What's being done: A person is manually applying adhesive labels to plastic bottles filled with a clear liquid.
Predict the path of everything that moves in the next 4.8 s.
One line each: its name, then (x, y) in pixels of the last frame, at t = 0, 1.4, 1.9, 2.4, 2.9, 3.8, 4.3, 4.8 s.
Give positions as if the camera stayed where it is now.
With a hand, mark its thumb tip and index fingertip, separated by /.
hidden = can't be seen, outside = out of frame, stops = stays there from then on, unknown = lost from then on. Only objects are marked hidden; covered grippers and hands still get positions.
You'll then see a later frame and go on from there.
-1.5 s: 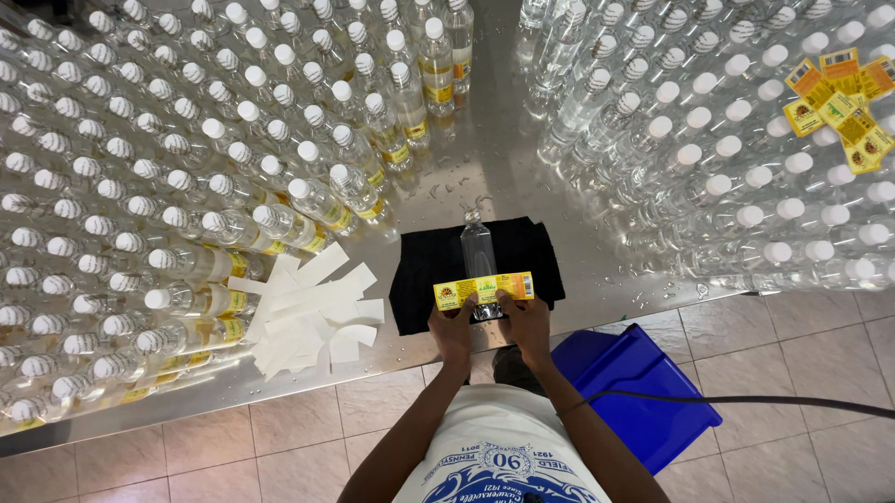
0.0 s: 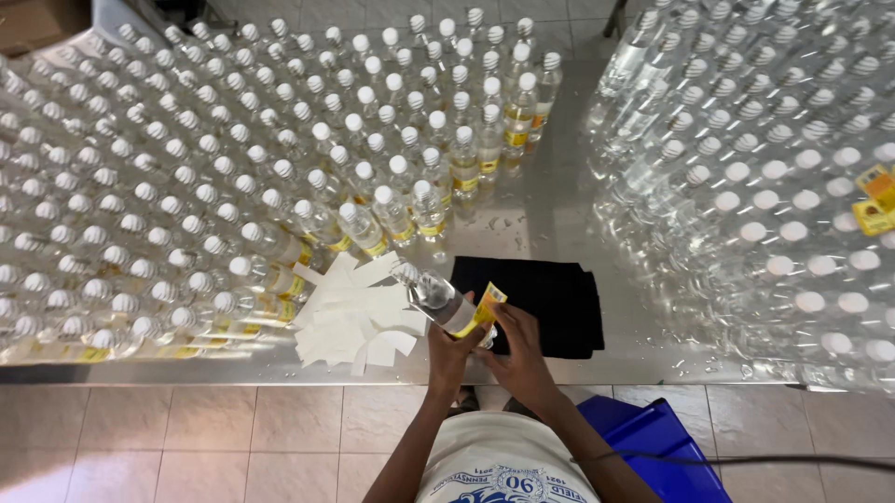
clear bottle with white cap: (442, 302) (428, 242) stops
pile of white backing papers: (357, 313) (370, 309) (364, 325) (360, 333) (364, 335) (544, 359) (612, 449) (614, 460)
yellow adhesive label: (474, 313) (430, 248) stops
left hand: (495, 335)/(469, 303) (375, 350)/(351, 295) (361, 357)/(350, 305) (355, 346)/(352, 309) (388, 349)/(354, 309) (561, 373)/(550, 340) (635, 448)/(633, 433) (627, 467)/(621, 442)
right hand: (479, 358)/(491, 313) (387, 358)/(383, 309) (372, 341)/(342, 299) (375, 332)/(347, 313) (380, 329)/(366, 320) (552, 368)/(556, 352) (614, 487)/(646, 455) outside/(624, 489)

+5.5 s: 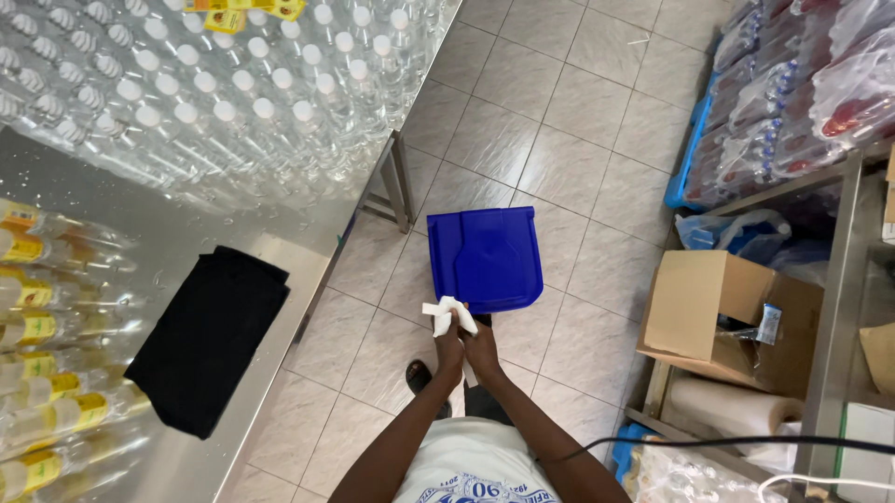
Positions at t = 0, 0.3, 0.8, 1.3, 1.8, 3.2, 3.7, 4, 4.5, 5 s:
pile of white backing papers: (450, 317) (479, 295) (510, 278) hidden hidden hidden hidden hidden hidden hidden
clear bottle with white cap: hidden hidden hidden hidden hidden hidden hidden (202, 173) (187, 325) (179, 326)
yellow adhesive label: hidden hidden hidden hidden hidden (192, 123) (201, 304) (197, 348) (188, 379) (135, 371)
left hand: (459, 308)/(452, 309) (504, 289)/(483, 315) (525, 280)/(505, 292) (423, 300)/(422, 296) (303, 318)/(318, 305) (185, 250)/(194, 242) (182, 306)/(187, 301) (177, 358)/(179, 357) (167, 395)/(174, 386) (116, 392)/(126, 386)
right hand: (451, 335)/(458, 327) (480, 319)/(484, 318) (512, 297)/(514, 302) (504, 266)/(510, 269) (477, 303)/(483, 311) (223, 111)/(216, 114) (216, 134)/(207, 115) (192, 171)/(207, 163) (137, 328)/(156, 318) (98, 349)/(128, 337)

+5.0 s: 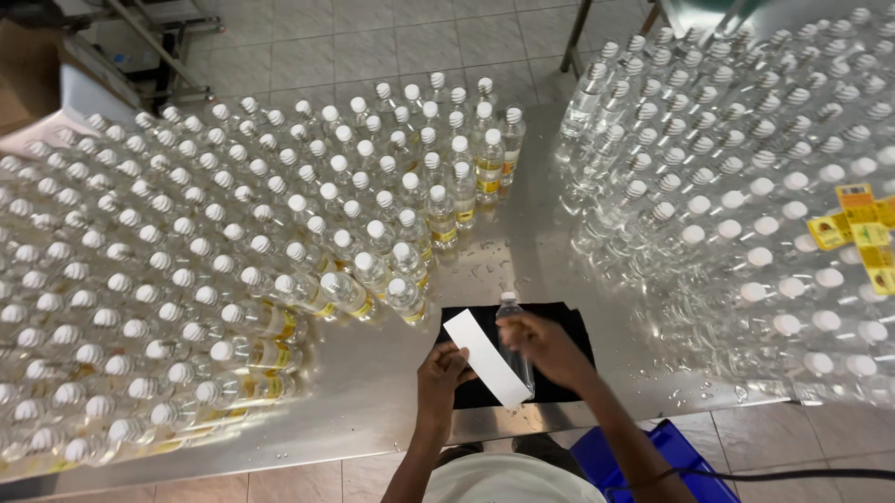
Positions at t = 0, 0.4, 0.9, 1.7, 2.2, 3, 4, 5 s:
yellow adhesive label: (487, 359) (520, 361) (551, 336) (582, 335) (577, 354) (559, 343) (521, 338) (518, 365)
white backing paper strip: hidden hidden hidden hidden hidden (530, 349) (350, 338) (350, 338)
left hand: (467, 359)/(469, 356) (484, 336)/(487, 343) (542, 341)/(543, 330) (554, 336)/(554, 331) (570, 337)/(556, 311) (521, 346)/(537, 353) (518, 369)/(504, 349) (510, 382)/(507, 381)
right hand: (505, 339)/(501, 330) (524, 351)/(517, 327) (552, 355)/(547, 319) (607, 335)/(601, 338) (596, 333)/(581, 327) (546, 360)/(534, 352) (552, 346)/(548, 337) (532, 375)/(533, 377)

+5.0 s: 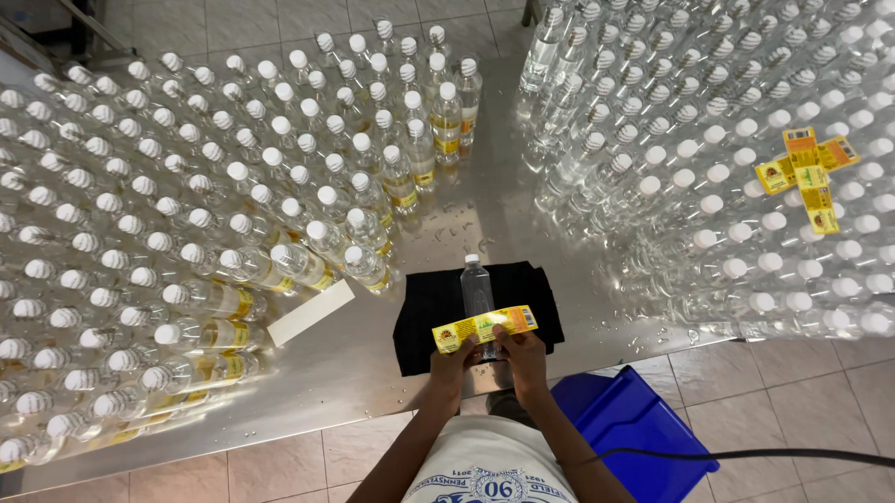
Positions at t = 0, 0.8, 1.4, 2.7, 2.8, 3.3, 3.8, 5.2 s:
clear bottle with white cap: (478, 305) (478, 305) (478, 305) (430, 307) (414, 311) (328, 364) (254, 354) hidden
yellow adhesive label: (484, 327) (481, 331) (482, 331) (467, 325) (454, 322) (358, 374) (277, 358) hidden
white backing paper strip: (310, 313) (310, 313) (310, 313) (310, 313) (310, 313) (310, 313) (310, 334) (582, 287)
left hand: (477, 344)/(474, 344) (474, 340)/(465, 342) (474, 341)/(462, 341) (491, 351)/(472, 323) (474, 349)/(455, 317) (386, 383)/(367, 365) (302, 352)/(259, 350) (432, 337)/(404, 325)
right hand: (498, 336)/(499, 337) (500, 335)/(517, 321) (499, 337)/(508, 330) (469, 367)/(513, 302) (463, 366)/(507, 316) (386, 388)/(359, 344) (330, 342)/(308, 333) (787, 241)/(799, 222)

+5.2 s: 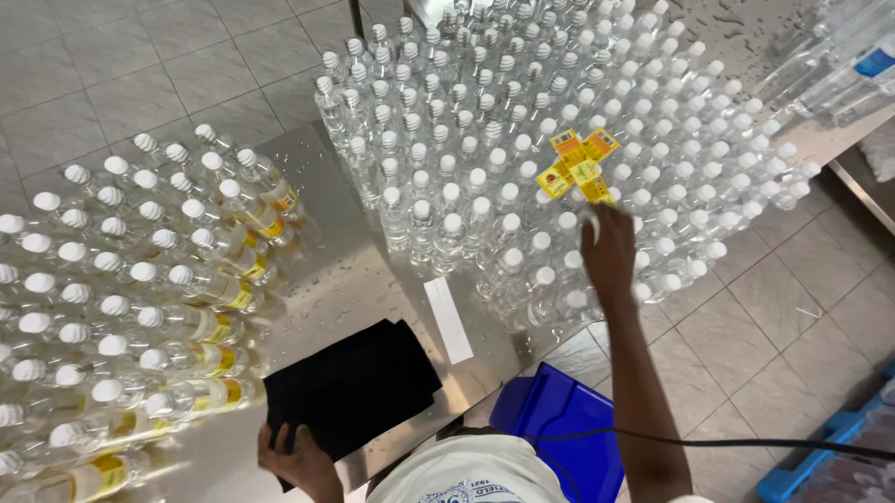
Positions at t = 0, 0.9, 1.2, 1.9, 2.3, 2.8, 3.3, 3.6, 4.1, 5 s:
yellow adhesive label: (587, 176) (436, 318) (411, 328) (308, 398) (297, 417) (282, 403) (310, 432) (324, 426) (343, 433) (374, 403)
clear bottle with white cap: hidden hidden hidden (376, 388) (354, 402) (332, 403) stops
left hand: (302, 437)/(263, 438) (429, 325)/(425, 337) (398, 347)/(397, 347) (300, 422)/(297, 427) (262, 445)/(278, 445) (264, 438)/(245, 433) (297, 455)/(295, 420) (316, 441)/(308, 416) (330, 422)/(329, 402) (363, 398)/(359, 382)
right hand: (585, 235)/(588, 215) (483, 324)/(479, 313) (511, 268)/(519, 256) (346, 348)/(377, 342) (301, 372)/(321, 359) (324, 409)/(326, 411) (308, 437)/(317, 441) (321, 428)/(321, 425) (341, 419)/(333, 415) (370, 392)/(361, 385)

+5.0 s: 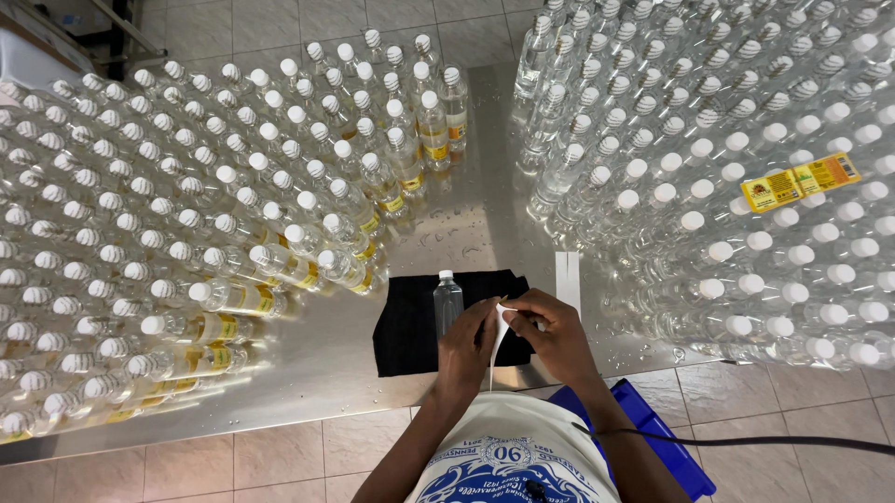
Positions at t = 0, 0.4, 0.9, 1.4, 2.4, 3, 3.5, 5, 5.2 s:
yellow adhesive label: (499, 333) (490, 330) (495, 324) (499, 322) (483, 303) (471, 313) (472, 319) (491, 293) (474, 299)
white backing paper strip: hidden hidden hidden hidden hidden hidden (467, 319) (544, 271) (544, 271)
left hand: (500, 322)/(501, 307) (485, 319)/(484, 296) (485, 314)/(485, 306) (491, 318)/(497, 310) (461, 310)/(467, 303) (457, 312)/(449, 301) (453, 314)/(466, 309) (482, 300)/(480, 298) (461, 304)/(459, 299)
right hand: (509, 320)/(501, 310) (507, 319)/(498, 307) (506, 310)/(509, 294) (498, 318)/(498, 304) (510, 314)/(503, 304) (496, 314)/(488, 311) (483, 321)/(476, 311) (550, 306)/(544, 293) (516, 322)/(512, 303)

